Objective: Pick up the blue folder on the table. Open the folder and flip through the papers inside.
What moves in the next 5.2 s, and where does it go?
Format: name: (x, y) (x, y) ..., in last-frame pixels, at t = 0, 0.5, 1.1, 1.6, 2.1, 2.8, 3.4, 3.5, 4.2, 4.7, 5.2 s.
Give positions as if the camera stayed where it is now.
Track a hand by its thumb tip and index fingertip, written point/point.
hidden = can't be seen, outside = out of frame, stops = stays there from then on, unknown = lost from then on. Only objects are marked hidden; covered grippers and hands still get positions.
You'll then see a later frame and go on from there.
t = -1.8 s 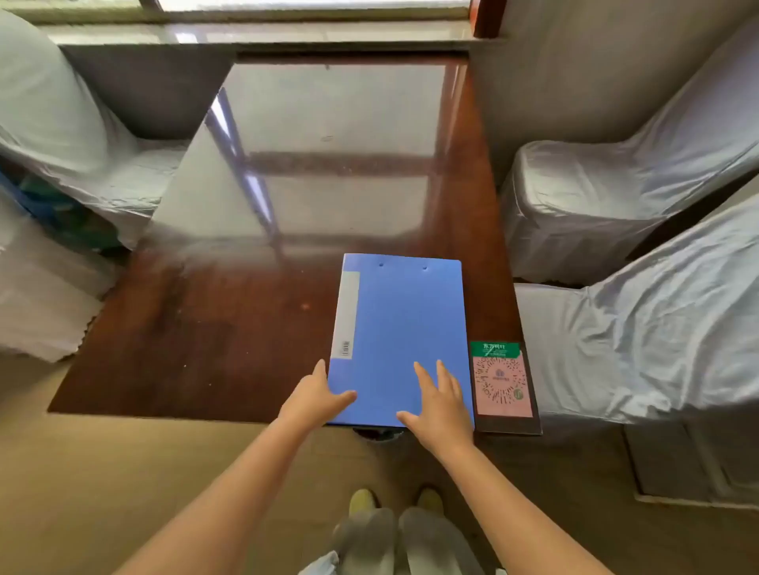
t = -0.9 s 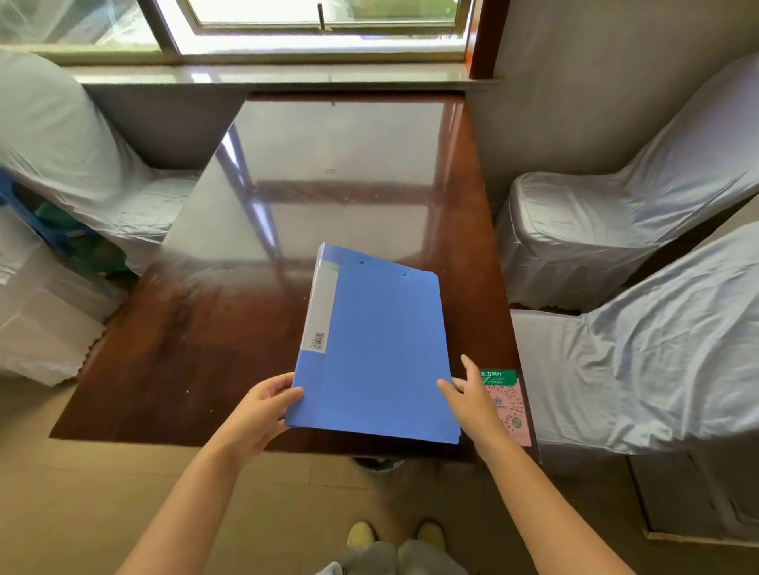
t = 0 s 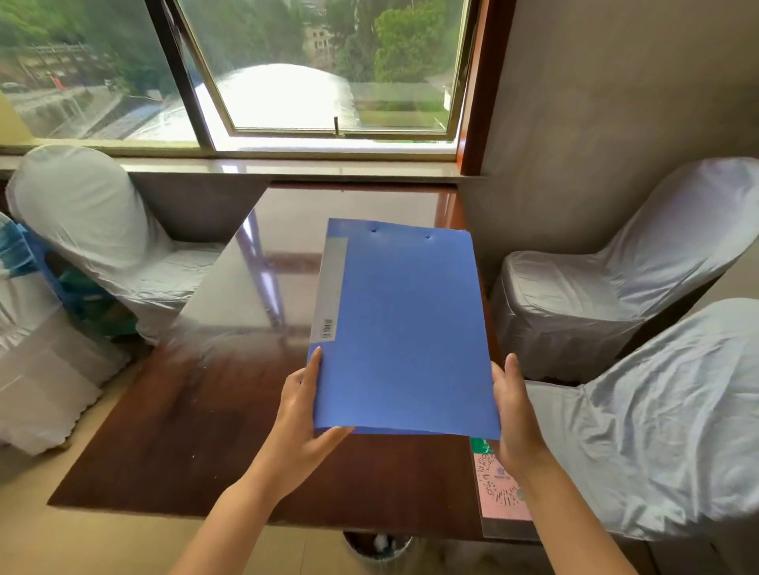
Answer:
blue folder: (403, 326) (345, 303) (331, 311) (337, 318) (341, 319) (326, 295) (317, 296) (318, 296) (327, 302) (305, 286) (310, 281)
orange-bordered menu sheet: hidden (438, 307) (433, 314) (378, 273) (248, 288) (248, 288) (248, 288) (248, 288) hidden hidden hidden
orange-bordered menu sheet: hidden hidden hidden (450, 324) (450, 324) (432, 296) (408, 297) (412, 294) (265, 276) (227, 276) (227, 276)
menu sheet with drink photos and blank back: hidden hidden hidden hidden hidden hidden hidden hidden (453, 302) (453, 302) (419, 281)
left hand: (355, 417)/(315, 345) (321, 377)/(333, 386) (324, 417)/(323, 389) (337, 424)/(334, 383) (331, 423)/(324, 376) (316, 413)/(306, 369) (315, 411)/(303, 369) (317, 413)/(305, 368) (313, 409)/(320, 369) (298, 404)/(291, 363) (295, 400)/(291, 363)
right hand: (497, 358)/(455, 351) (497, 371)/(500, 345) (493, 380)/(516, 326) (346, 356)/(350, 357) (371, 376)/(362, 355) (508, 378)/(498, 358) (537, 300)/(520, 273) (473, 312)/(454, 306) (294, 391)/(299, 337) (488, 351)/(504, 284) (498, 349)/(491, 338)

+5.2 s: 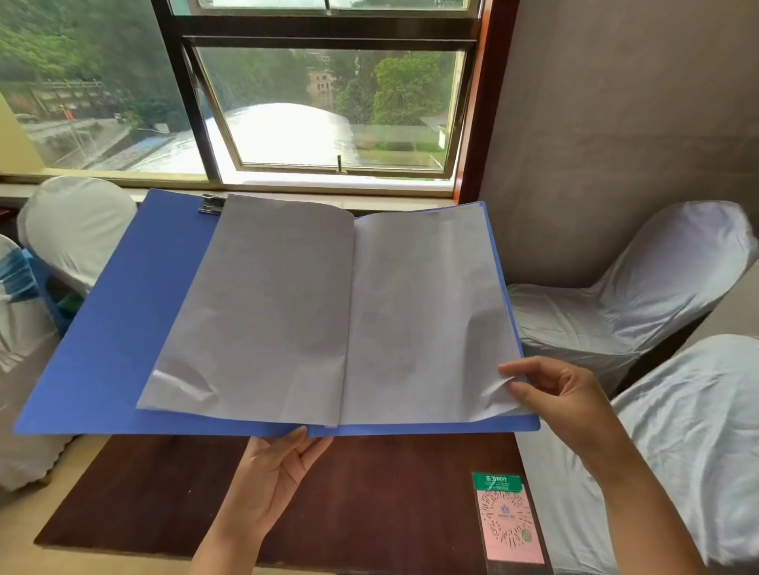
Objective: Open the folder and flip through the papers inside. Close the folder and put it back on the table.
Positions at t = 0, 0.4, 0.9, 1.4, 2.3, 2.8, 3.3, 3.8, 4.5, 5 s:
blue folder: (320, 314) (314, 322) (329, 333) (338, 330) (321, 322) (307, 311) (310, 321) (375, 338) (388, 384) (390, 454)
menu sheet with drink photos and blank back: (427, 317) (419, 316) (392, 301) (283, 312) (256, 310) (256, 310) (256, 310) hidden hidden hidden
left hand: (302, 432)/(299, 394) (303, 436)/(296, 395) (321, 441)/(309, 394) (316, 434)/(313, 390) (304, 441)/(291, 388) (287, 431)/(279, 393) (280, 411)/(292, 387) (286, 403)/(300, 393) (308, 452)/(320, 424) (322, 502)/(336, 481)
right hand: (501, 383)/(495, 372) (499, 348)/(496, 331) (376, 347)/(387, 292) (291, 423)/(290, 368) (494, 388)/(497, 334) (480, 396)/(488, 342) (459, 399)/(474, 351) (442, 405)/(445, 341) (461, 440)/(460, 412) (449, 501)/(457, 480)

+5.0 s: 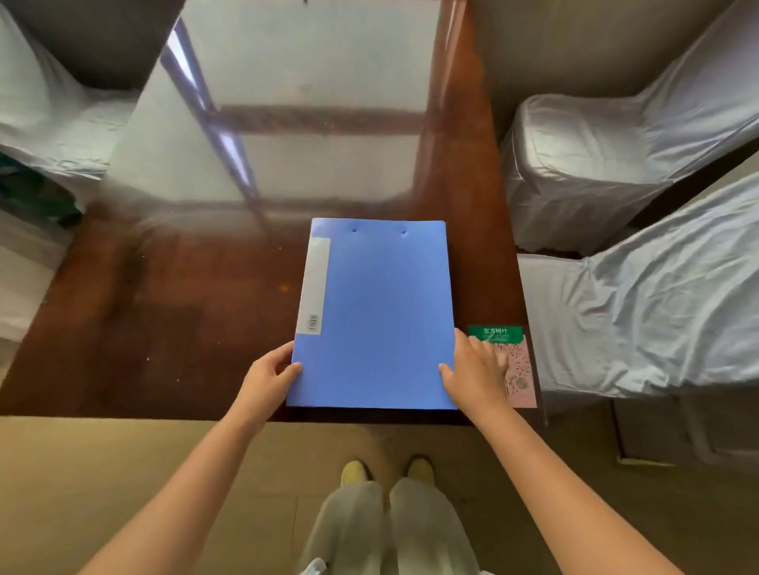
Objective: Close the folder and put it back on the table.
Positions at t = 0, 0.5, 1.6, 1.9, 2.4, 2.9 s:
blue folder: (376, 311) (376, 311) (389, 320) stops
left hand: (298, 366)/(312, 344) (343, 434)/(349, 368) (341, 438)/(356, 398) stops
right hand: (441, 358)/(451, 336) (428, 441)/(430, 390) (453, 436)/(450, 404) (459, 434)/(454, 405) stops

